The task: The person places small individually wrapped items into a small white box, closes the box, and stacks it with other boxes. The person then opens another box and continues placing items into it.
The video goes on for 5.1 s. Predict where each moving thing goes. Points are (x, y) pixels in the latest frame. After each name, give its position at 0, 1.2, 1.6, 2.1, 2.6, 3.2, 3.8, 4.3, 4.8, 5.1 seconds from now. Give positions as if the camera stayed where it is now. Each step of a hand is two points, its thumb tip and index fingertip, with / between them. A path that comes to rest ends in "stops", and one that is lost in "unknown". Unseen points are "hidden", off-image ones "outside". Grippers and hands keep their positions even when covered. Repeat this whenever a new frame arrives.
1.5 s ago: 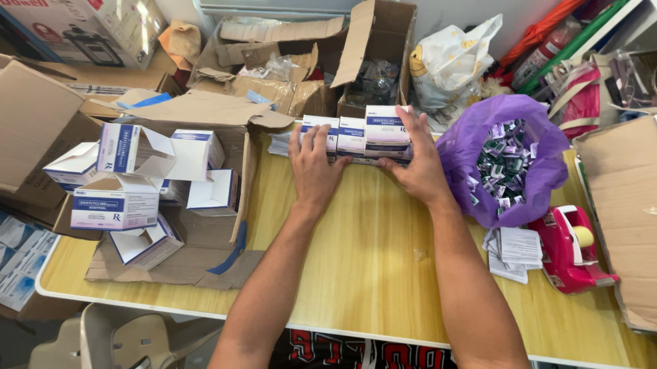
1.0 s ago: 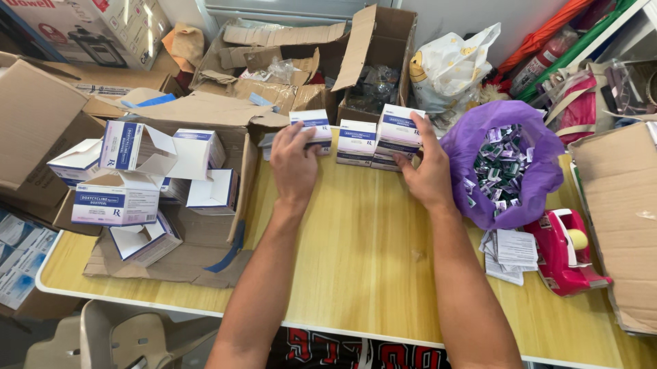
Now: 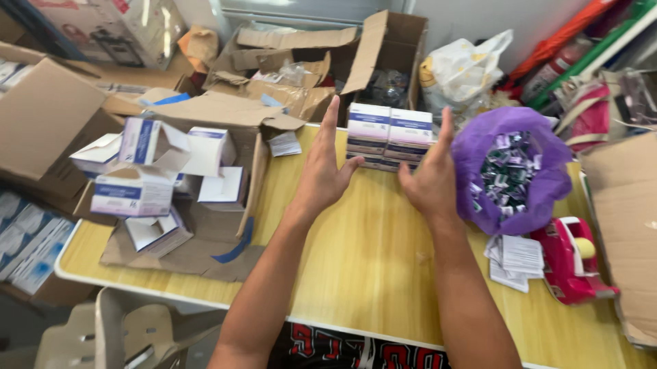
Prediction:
open white and purple medicine box: (153, 145) (156, 139) (179, 144) (343, 193) (372, 221) (377, 225) (379, 232) (383, 213) stops
left hand: (363, 160)/(333, 97) (171, 166)/(152, 151) (190, 150)/(153, 114) (331, 192)/(315, 162) (364, 230)/(340, 213) (348, 217)/(340, 202) (364, 234)/(361, 202) (386, 213)/(368, 175) (396, 223)/(380, 179) (395, 236)/(384, 183)
right hand: (403, 159)/(448, 106) (202, 210)/(177, 170) (219, 192)/(212, 150) (352, 216)/(357, 194) (399, 246)/(396, 228) (397, 224)/(400, 207) (397, 228)/(395, 212) (403, 208)/(406, 188) (404, 204)/(406, 185) (415, 192)/(423, 167)

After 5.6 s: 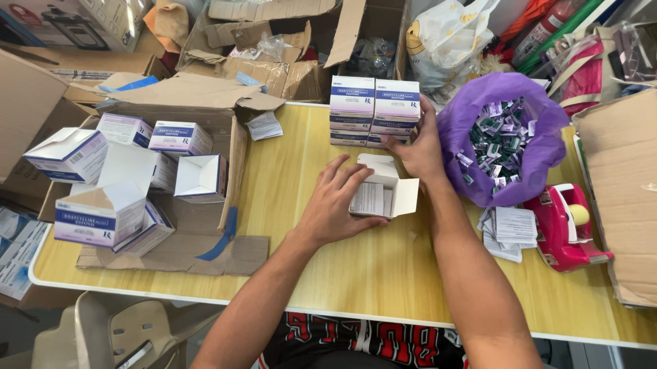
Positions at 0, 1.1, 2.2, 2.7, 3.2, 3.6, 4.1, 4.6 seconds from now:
open white and purple medicine box: (373, 197) (379, 195) (386, 196) (380, 200) (388, 197) stops
left hand: (385, 225)/(370, 169) (381, 220)/(376, 165) (389, 217)/(378, 179) (385, 222)/(373, 193) (385, 221)/(372, 197) (375, 220)/(364, 209) (363, 218)/(360, 215) (371, 220)/(365, 214)
right hand: (381, 140)/(411, 96) (387, 147)/(410, 108) (394, 201)/(391, 194) (379, 211)/(379, 210) (384, 228)/(383, 205) (379, 229)/(377, 194) (378, 224)/(376, 189) (390, 223)/(392, 217)

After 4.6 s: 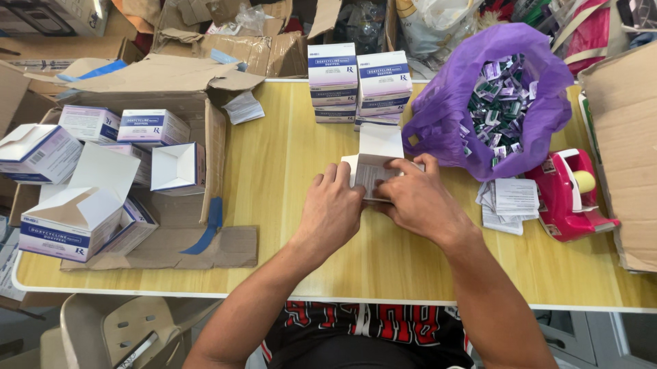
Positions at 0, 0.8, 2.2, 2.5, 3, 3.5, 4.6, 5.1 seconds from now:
open white and purple medicine box: (375, 179) (390, 192) (366, 160) stops
bunch of wrapped green capsules: hidden hidden (507, 91) (488, 97) (485, 108) (488, 104) (413, 193) (364, 220)
left hand: (359, 206)/(353, 200) (393, 226)/(393, 180) (498, 105)/(501, 73) (470, 127)/(471, 82) (462, 129)/(475, 91) (470, 124)/(487, 92) (412, 209)/(414, 185) (355, 232)/(357, 206)
right hand: (379, 208)/(382, 200) (444, 163)/(447, 142) (490, 100)/(522, 63) (472, 138)/(507, 66) (471, 140)/(496, 79) (477, 129)/(491, 91) (416, 201)/(423, 179) (369, 233)/(367, 205)

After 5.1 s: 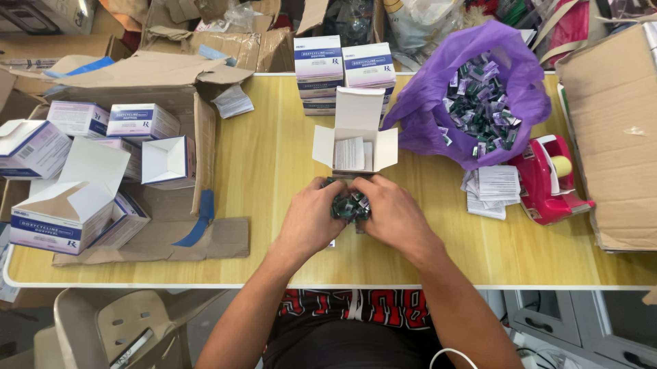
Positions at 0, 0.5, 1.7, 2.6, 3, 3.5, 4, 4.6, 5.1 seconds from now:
bunch of wrapped green capsules: (350, 206) (349, 208) (365, 214) (346, 218) stops
left hand: (342, 218)/(344, 193) (348, 222)/(347, 194) (366, 216)/(357, 189) (330, 181)/(322, 163) (347, 217)/(348, 208) (351, 216)/(350, 208) (341, 148)/(336, 143) (340, 171)/(332, 161) (347, 230)/(340, 206)
right hand: (355, 219)/(353, 191) (357, 219)/(353, 181) (414, 168)/(402, 149) (386, 183)/(387, 169) (366, 208)/(366, 193) (368, 150)/(374, 132) (370, 229)/(373, 202) (349, 207)/(349, 191) (357, 221)/(356, 198)

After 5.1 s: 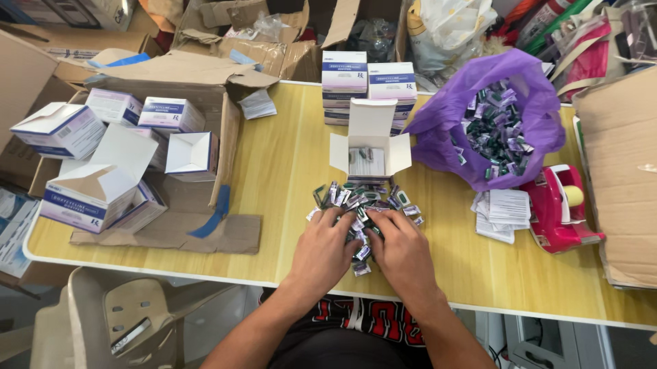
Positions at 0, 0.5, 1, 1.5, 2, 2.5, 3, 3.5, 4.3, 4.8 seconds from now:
left hand: (357, 241)/(352, 217) (356, 200)/(355, 187) (358, 173)/(352, 169) (352, 171)/(344, 162) (369, 163)/(357, 158) (366, 141)/(363, 132) (361, 147)/(363, 138) (362, 146)/(364, 136) (369, 233)/(373, 214) (369, 173)/(368, 160)
right hand: (368, 233)/(369, 210) (380, 235)/(382, 224) (419, 224)/(435, 210) (388, 158)/(396, 147) (398, 177)/(406, 163) (382, 150)/(386, 134) (384, 148)/(390, 132) (387, 147)/(394, 135) (407, 138)/(411, 126) (374, 168)/(374, 148)

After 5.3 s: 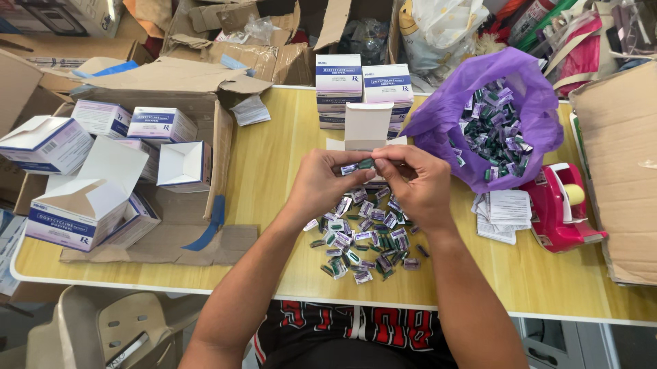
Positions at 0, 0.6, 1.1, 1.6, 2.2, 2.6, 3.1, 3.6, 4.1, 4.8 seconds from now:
left hand: (370, 175)/(369, 157) (381, 204)/(380, 184) (388, 189)/(364, 173) (350, 147)/(351, 137) (380, 254)/(390, 221) (379, 226)/(391, 221) (371, 171)/(372, 157) (366, 168)/(356, 140) (360, 157)/(348, 147) (397, 267)/(410, 226)
right hand: (379, 160)/(376, 153) (396, 154)/(396, 150) (391, 154)/(393, 150) (379, 162)/(380, 147) (427, 140)/(428, 134) (415, 147)/(414, 142) (378, 172)/(379, 155) (404, 151)/(411, 146) (391, 156)/(396, 149) (429, 141)/(433, 137)

